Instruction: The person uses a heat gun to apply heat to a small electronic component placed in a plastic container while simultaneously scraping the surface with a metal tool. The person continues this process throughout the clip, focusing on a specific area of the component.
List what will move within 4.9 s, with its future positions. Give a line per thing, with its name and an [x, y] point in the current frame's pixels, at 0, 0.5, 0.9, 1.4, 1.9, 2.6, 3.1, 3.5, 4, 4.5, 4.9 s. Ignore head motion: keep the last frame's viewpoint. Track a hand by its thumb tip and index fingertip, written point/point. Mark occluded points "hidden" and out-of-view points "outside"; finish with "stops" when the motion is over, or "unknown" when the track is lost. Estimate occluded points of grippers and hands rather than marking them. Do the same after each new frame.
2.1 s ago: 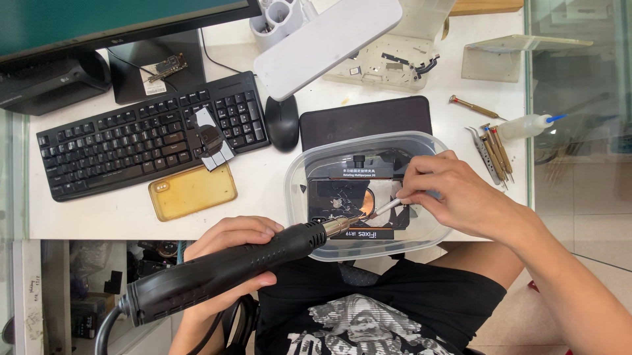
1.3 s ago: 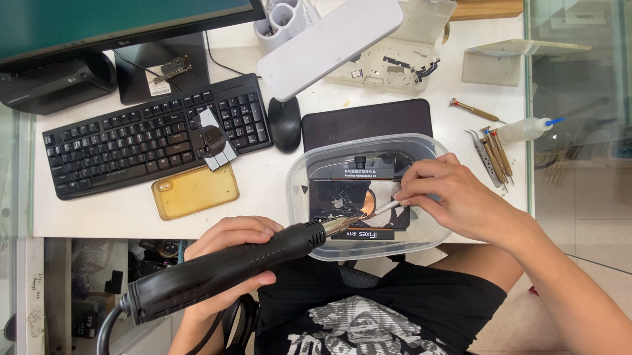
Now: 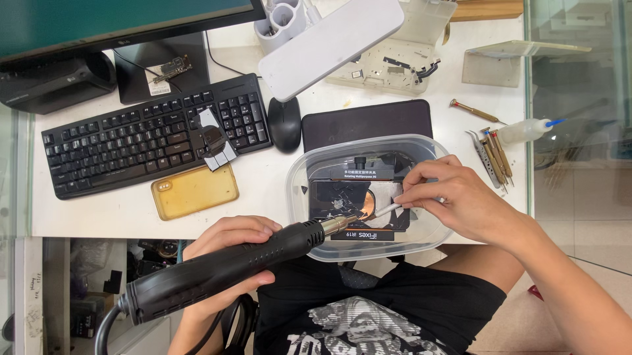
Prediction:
thin metal scraping tool: [392, 207] [395, 208] [396, 209] [391, 210] [396, 219] [398, 229] [400, 234] [398, 230] [394, 225] stops
left hand: [278, 273]/[265, 237] [279, 274]/[266, 237] [281, 275]/[269, 240] [291, 277]/[280, 239] [288, 275]/[275, 238] [284, 275]/[271, 238] [284, 274]/[270, 239] [283, 275]/[270, 239] [285, 277]/[272, 241] [286, 278]/[274, 241] [288, 279]/[277, 243]
right hand: [410, 208]/[398, 206] [413, 207]/[398, 203] [414, 210]/[398, 206] [405, 211]/[394, 208] [414, 226]/[402, 216] [409, 242]/[402, 227] [408, 243]/[406, 228] [408, 241]/[402, 226] [409, 233]/[398, 222] stops

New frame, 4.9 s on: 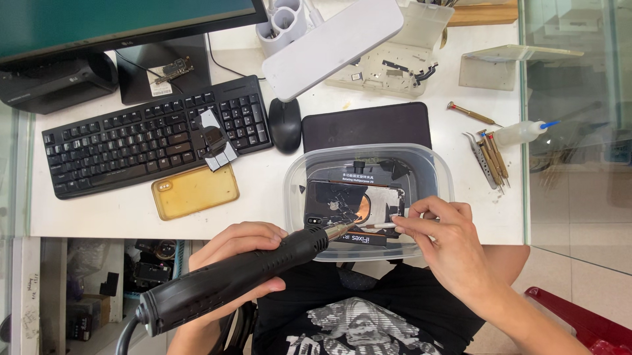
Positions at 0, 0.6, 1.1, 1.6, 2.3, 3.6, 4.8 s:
left hand: [288, 282]/[277, 246] [286, 281]/[274, 243] [284, 280]/[270, 243] [284, 279]/[271, 243] [283, 279]/[269, 242] stops

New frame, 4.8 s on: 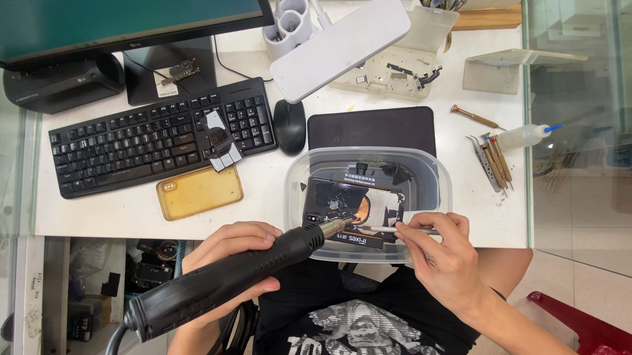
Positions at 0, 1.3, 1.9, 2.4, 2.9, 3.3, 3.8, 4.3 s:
thin metal scraping tool: [394, 230] [390, 227] [393, 228] [393, 230] [391, 232] [392, 232] [452, 228] [457, 236]
right hand: [401, 237]/[399, 225] [403, 238]/[394, 222] [406, 238]/[396, 224] [407, 239]/[396, 226] [404, 240]/[396, 229] [404, 239]/[397, 227] [474, 243]/[461, 227] [471, 263]/[462, 247]

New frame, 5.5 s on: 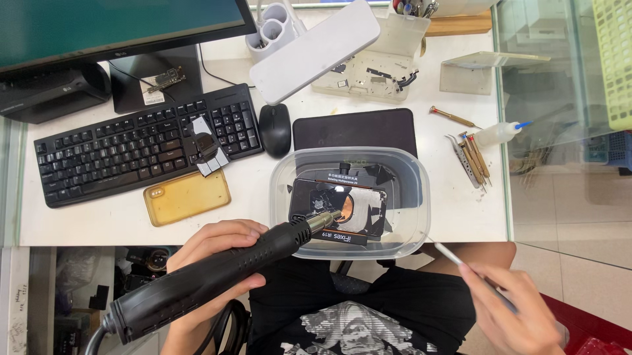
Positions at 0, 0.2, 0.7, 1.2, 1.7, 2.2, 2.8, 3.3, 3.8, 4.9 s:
thin metal scraping tool: [455, 259] [458, 266] [443, 244] [443, 241] [446, 230] [453, 239] [446, 240] [431, 257] [446, 249] [454, 265]
right hand: [472, 284]/[464, 267] [485, 306]/[468, 277] [466, 268]/[432, 231] [479, 262]/[445, 227] [439, 241]/[439, 216] [486, 263]/[455, 228] [458, 262]/[449, 233] [450, 266]/[427, 237] [453, 266]/[453, 236] [494, 285]/[467, 259]

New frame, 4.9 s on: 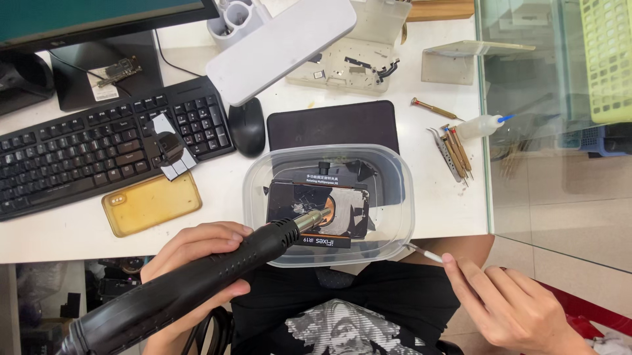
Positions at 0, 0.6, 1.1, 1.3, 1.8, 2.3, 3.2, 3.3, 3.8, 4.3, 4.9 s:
black heat gun: [190, 283] [193, 282] [193, 285] [195, 286] [194, 286] [195, 288] [191, 291] [189, 288] [184, 289] [180, 283] [205, 274]
thin metal scraping tool: [438, 258] [434, 259] [436, 261] [436, 263] [436, 250] [419, 242] [391, 233] [393, 235] [427, 233] [443, 224] [461, 245]
left hand: [255, 280]/[236, 243] [256, 280]/[238, 243] [257, 282]/[238, 244] [256, 281]/[238, 244] [256, 285]/[239, 246] [256, 283]/[239, 245] [252, 289]/[236, 248] [251, 290]/[235, 248] [245, 285]/[229, 245] [245, 279]/[225, 241] [242, 286]/[224, 245]
right hand: [477, 277]/[451, 253] [464, 275]/[442, 261] [465, 277]/[445, 267] [467, 278]/[446, 267] [476, 266]/[447, 244] [446, 256]/[430, 234] [415, 246]/[397, 228] [422, 250]/[401, 229] [452, 250]/[425, 222] [439, 234]/[442, 221] [457, 254]/[472, 231]

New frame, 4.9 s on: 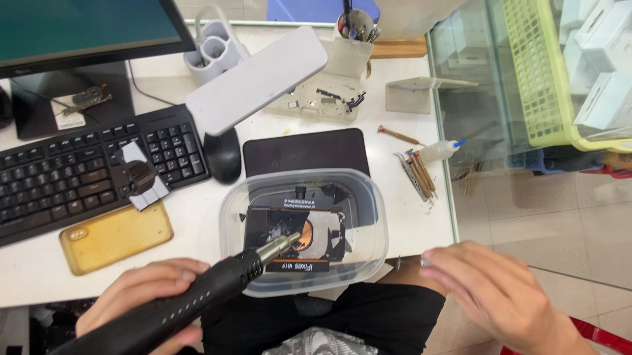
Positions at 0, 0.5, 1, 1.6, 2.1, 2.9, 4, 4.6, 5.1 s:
black heat gun: [168, 314] [175, 303] [153, 316] [155, 316] [154, 317] [148, 330] [155, 328] [154, 335] [154, 337]
thin metal scraping tool: [425, 262] [427, 227] [415, 221] [415, 223] [418, 216] [466, 246] [347, 255] [344, 253] [340, 254]
left hand: [209, 323]/[188, 281] [214, 312]/[195, 275] [222, 316]/[207, 276] [224, 315]/[207, 274] [225, 316]/[210, 275] [217, 321]/[200, 278] [220, 330]/[204, 282] [222, 334]/[205, 288] [223, 334]/[205, 290]
right hand: [422, 271]/[432, 249] [409, 238]/[377, 208] [399, 219]/[364, 198] [377, 234]/[384, 206] [376, 229]/[365, 197] [454, 254]/[462, 207] [369, 267]/[352, 255] [367, 265]/[350, 253] [366, 265]/[345, 254]

